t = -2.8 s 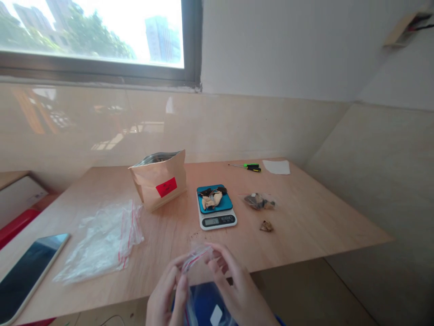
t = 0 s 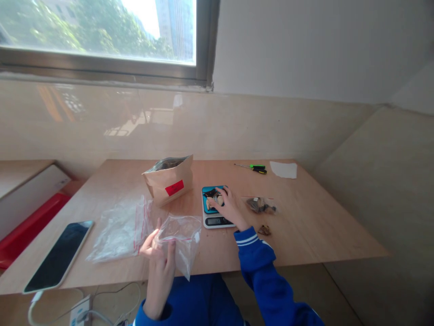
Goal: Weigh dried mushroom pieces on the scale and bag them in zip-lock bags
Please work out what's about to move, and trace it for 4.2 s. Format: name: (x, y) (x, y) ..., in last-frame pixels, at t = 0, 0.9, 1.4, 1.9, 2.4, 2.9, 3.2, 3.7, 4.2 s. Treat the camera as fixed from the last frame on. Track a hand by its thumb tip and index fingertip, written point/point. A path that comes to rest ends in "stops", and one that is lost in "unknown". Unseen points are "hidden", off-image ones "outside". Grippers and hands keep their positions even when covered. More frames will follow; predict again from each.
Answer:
clear zip-lock bag with red strip: hidden (198, 226) (203, 230) (194, 230) (187, 227) (191, 227) (193, 230) (195, 222) (213, 231)
bunch of pale dried mushroom slices: (214, 201) (219, 200) (206, 219) (192, 224) (186, 221) (188, 222) (188, 221) (190, 220) hidden
bunch of dark dried mushroom slices: (212, 192) (212, 192) (212, 192) (213, 192) (218, 195) (222, 195) (200, 207) hidden hidden
right hand: (212, 199)/(216, 189) (223, 199)/(223, 201) (208, 207)/(206, 205) (212, 194)/(219, 185) (217, 197)/(217, 190) (219, 194)/(219, 195) (199, 219)/(193, 216) (202, 240)/(207, 211) (225, 231)/(219, 223)

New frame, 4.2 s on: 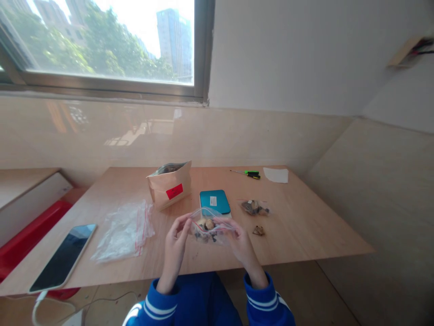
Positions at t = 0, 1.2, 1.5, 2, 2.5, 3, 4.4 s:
clear zip-lock bag with red strip: (210, 227) (204, 237) (207, 241) (213, 234) (213, 237) (212, 235) (212, 251)
left hand: (190, 220)/(191, 217) (182, 223)/(181, 224) (182, 225)/(181, 226) (185, 226)/(186, 224) (184, 226)/(184, 226) (195, 227)/(195, 230) (191, 233)/(190, 236)
right hand: (220, 226)/(215, 220) (231, 230)/(219, 229) (236, 224)/(228, 229) (242, 224)/(236, 224) (246, 224)/(242, 227) (233, 223)/(229, 225) (239, 232)/(235, 234)

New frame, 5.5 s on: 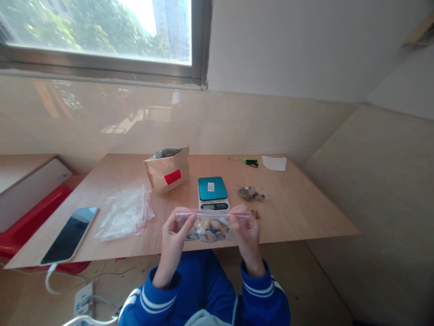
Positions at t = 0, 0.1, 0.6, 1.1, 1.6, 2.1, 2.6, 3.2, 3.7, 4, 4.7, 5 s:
clear zip-lock bag with red strip: (211, 226) (211, 227) (210, 227) (210, 228) (208, 229) (206, 228) (220, 231) (255, 200) (253, 192) stops
brown paper pouch with red label: (168, 171) (168, 171) (168, 171) (168, 171) (168, 171) (168, 171) (168, 171) (168, 171) (168, 171) (168, 171) (167, 169) (181, 181)
small brown dried mushroom piece: (255, 214) (255, 214) (255, 214) (255, 214) (255, 214) (255, 214) (255, 214) (254, 209) (254, 206) (242, 195) (210, 187) (212, 186)
left hand: (194, 216)/(194, 218) (194, 217)/(195, 216) (200, 219)/(199, 221) (203, 223)/(203, 222) (204, 221)/(204, 223) (204, 219)/(205, 221) (197, 213)/(209, 220) (184, 211)/(191, 218) (174, 211)/(182, 218) (170, 205)/(178, 210) (162, 151)/(158, 151) (170, 183)/(172, 178)
right hand: (230, 214)/(229, 218) (229, 214)/(225, 215) (221, 218)/(220, 223) (219, 220)/(216, 211) (211, 219)/(211, 221) (207, 217)/(206, 220) (236, 201)/(227, 203) (253, 195)/(256, 188) (251, 202)/(255, 199) (237, 195)/(241, 188) (213, 199)/(211, 188) (184, 199)/(178, 193)

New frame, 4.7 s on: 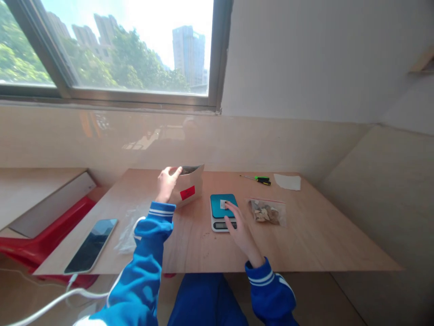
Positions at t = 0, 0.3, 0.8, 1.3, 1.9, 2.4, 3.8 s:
brown paper pouch with red label: (184, 186) (197, 198) (194, 204) (194, 206) (196, 208) (194, 205) (191, 205)
tan dried mushroom slice: hidden hidden hidden hidden (207, 211) (224, 207) (224, 208)
left hand: (181, 168)/(177, 169) (187, 199)/(189, 194) (193, 216)/(195, 207) (191, 211)/(192, 205) (187, 208)/(188, 202) stops
right hand: (228, 217)/(225, 206) (200, 215)/(194, 209) (193, 210)/(188, 206) unknown

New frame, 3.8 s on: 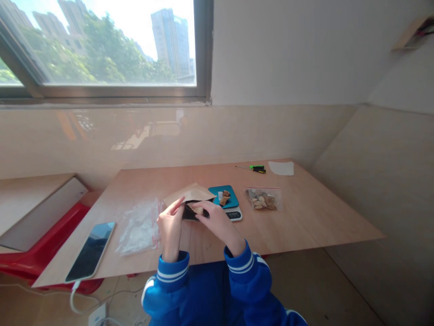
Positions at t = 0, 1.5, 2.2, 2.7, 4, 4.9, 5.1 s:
brown paper pouch with red label: (190, 200) (188, 197) (189, 196) (190, 196) (190, 202) (182, 186) (182, 185)
pale dried mushroom slice: (197, 210) (216, 195) stops
oval tan dried mushroom slice: hidden hidden (203, 208) (234, 200) stops
left hand: (183, 203)/(184, 198) (185, 205)/(184, 199) (186, 205)/(186, 197) (183, 203)/(183, 198) (185, 211)/(186, 205) (173, 182)/(157, 173) (180, 188)/(163, 180)
right hand: (198, 214)/(191, 206) (194, 210)/(189, 205) (208, 212)/(209, 208) (233, 197)/(234, 199) (185, 221)/(182, 214) (215, 209)/(216, 202) (229, 206)/(227, 198)

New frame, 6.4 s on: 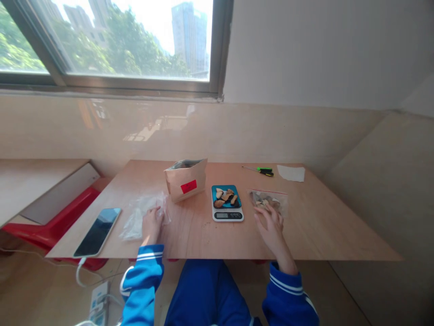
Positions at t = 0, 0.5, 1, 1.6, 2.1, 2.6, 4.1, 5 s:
clear zip-lock bag with red strip: (156, 208) (180, 212) (191, 209) (191, 211) (203, 220) (210, 218) hidden hidden
brown dried mushroom slice: (219, 203) (219, 203) (219, 203) (225, 200) (229, 199) (236, 192) hidden hidden
left hand: (162, 213)/(162, 208) (180, 215)/(182, 210) (179, 213)/(182, 205) (184, 211)/(186, 207) (198, 211)/(196, 214) (206, 207)/(205, 209) unknown
right hand: (256, 215)/(254, 210) (207, 216)/(205, 212) (227, 208)/(224, 205) (224, 204)/(224, 197) (232, 202)/(229, 199) (240, 195)/(239, 191) (213, 195)/(212, 185) (217, 194)/(213, 183)

